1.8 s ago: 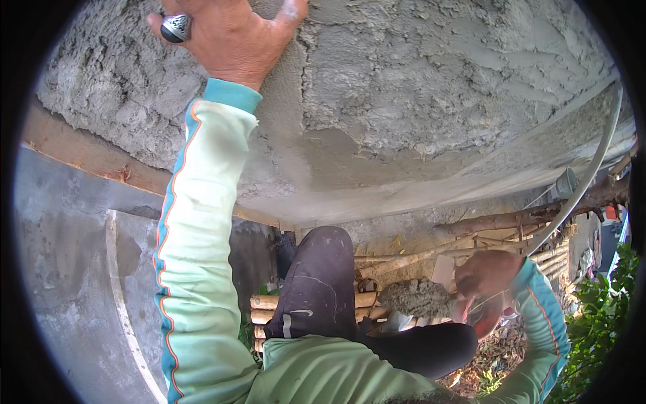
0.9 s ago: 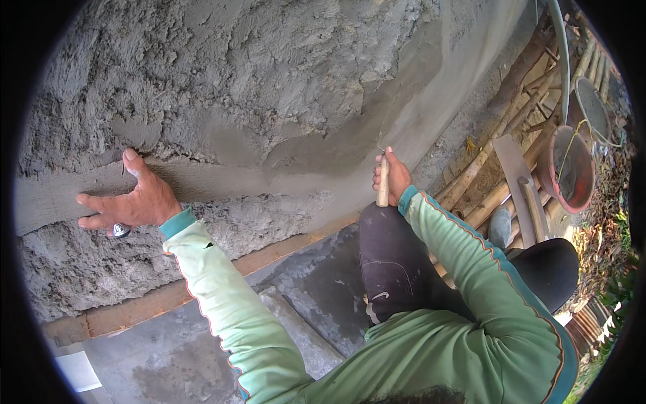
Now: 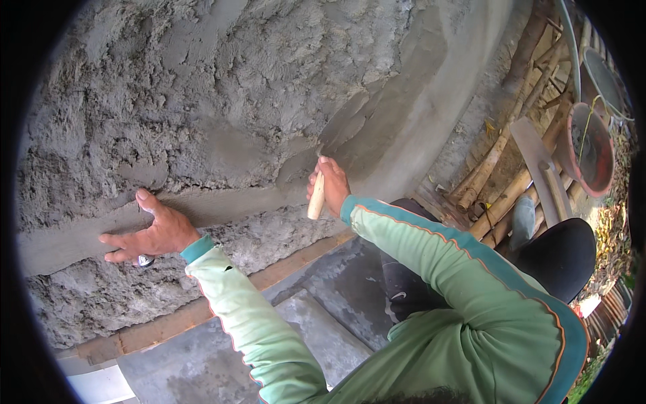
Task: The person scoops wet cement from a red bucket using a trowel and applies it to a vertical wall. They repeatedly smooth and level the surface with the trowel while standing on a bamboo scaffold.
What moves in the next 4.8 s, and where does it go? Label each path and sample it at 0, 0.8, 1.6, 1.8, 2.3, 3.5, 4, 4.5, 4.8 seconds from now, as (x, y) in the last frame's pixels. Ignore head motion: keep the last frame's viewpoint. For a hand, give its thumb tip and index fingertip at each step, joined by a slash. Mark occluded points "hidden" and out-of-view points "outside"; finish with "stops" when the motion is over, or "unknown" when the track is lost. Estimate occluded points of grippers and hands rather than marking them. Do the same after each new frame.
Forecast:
pointed metal trowel with wooden handle: (320, 158) (387, 130) (369, 151) (374, 149) (353, 148) (362, 157) (365, 182) (338, 180) (367, 172)
left hand: (142, 183)/(103, 236) (135, 189)/(100, 237) (127, 196)/(96, 246) (127, 203)/(97, 254) (126, 201)/(95, 253) (125, 200)/(94, 252) (124, 205)/(95, 255) stops
right hand: (322, 163)/(318, 172) (379, 155)/(382, 159) (369, 167)/(373, 165) (381, 156)/(382, 152) (370, 157)/(370, 151) (356, 172)/(356, 179) (364, 192)/(365, 201) (350, 186)/(357, 193) (361, 172)/(361, 185)

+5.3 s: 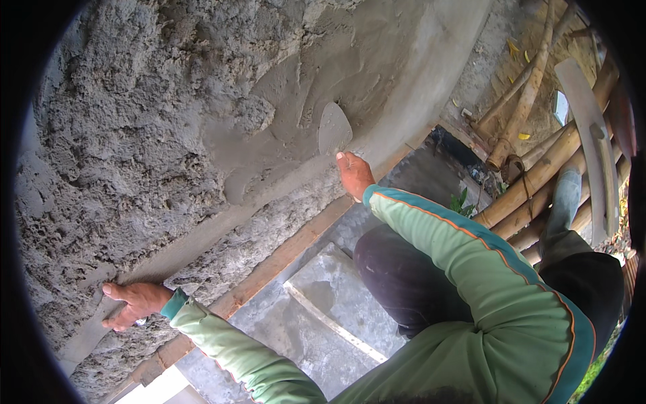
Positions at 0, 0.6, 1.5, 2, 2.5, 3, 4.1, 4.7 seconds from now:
pointed metal trowel with wooden handle: (336, 140) (335, 149) hidden hidden hidden hidden hidden (426, 21)

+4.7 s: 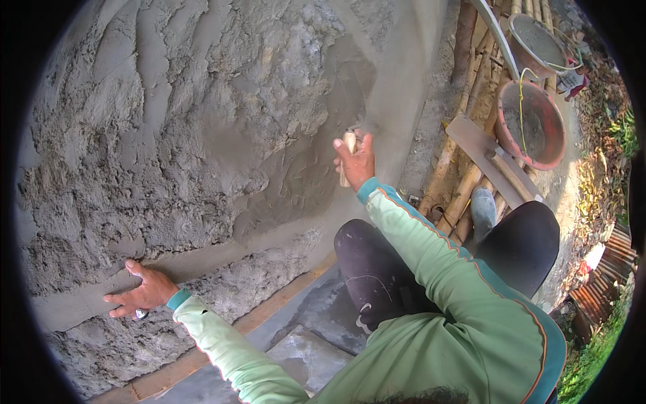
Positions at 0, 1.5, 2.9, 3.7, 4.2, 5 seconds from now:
pointed metal trowel with wooden handle: (352, 127) (321, 150) (563, 128) (547, 160) (526, 164) (415, 138)
red bucket with yellow handle: (530, 125) (530, 125) (530, 125) (534, 137) (530, 125) (402, 127)
left hand: (127, 256)/(106, 297) (122, 262)/(102, 298) (195, 209)/(144, 253) (516, 155)/(515, 156) (515, 162)/(502, 126) (403, 170)/(396, 162)
right hand: (337, 140)/(353, 132) (321, 159)/(315, 171) (570, 148)/(575, 145) (551, 162)/(555, 168) (534, 162)/(531, 173) (439, 162)/(430, 161)

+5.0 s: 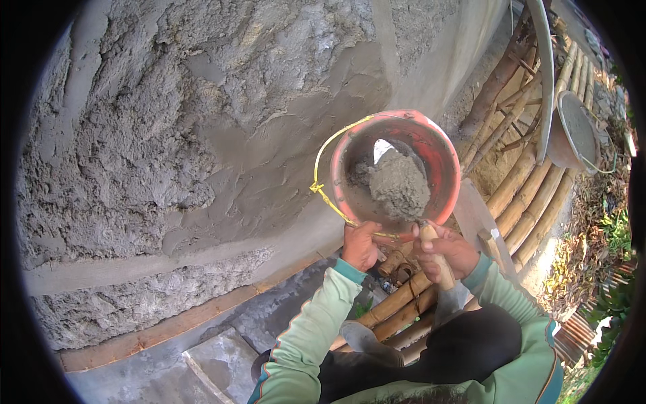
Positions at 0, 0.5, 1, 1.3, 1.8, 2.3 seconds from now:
pointed metal trowel with wooden handle: (407, 200) (528, 119) (294, 179) (382, 121) (331, 82) (302, 146)
red bucket with yellow handle: (395, 176) (323, 247) (298, 276) (303, 265) (304, 278) (309, 265)
left hand: (377, 226)/(372, 212) (297, 290)/(299, 276) (278, 312)/(279, 301) (282, 306)/(282, 291) (282, 317)/(282, 306) (286, 303)/(287, 293)
right hand: (426, 242)/(416, 234) (524, 167)/(508, 136) (319, 216)/(323, 195) (382, 157)/(385, 148) (344, 96)/(344, 116) (319, 160)/(328, 168)

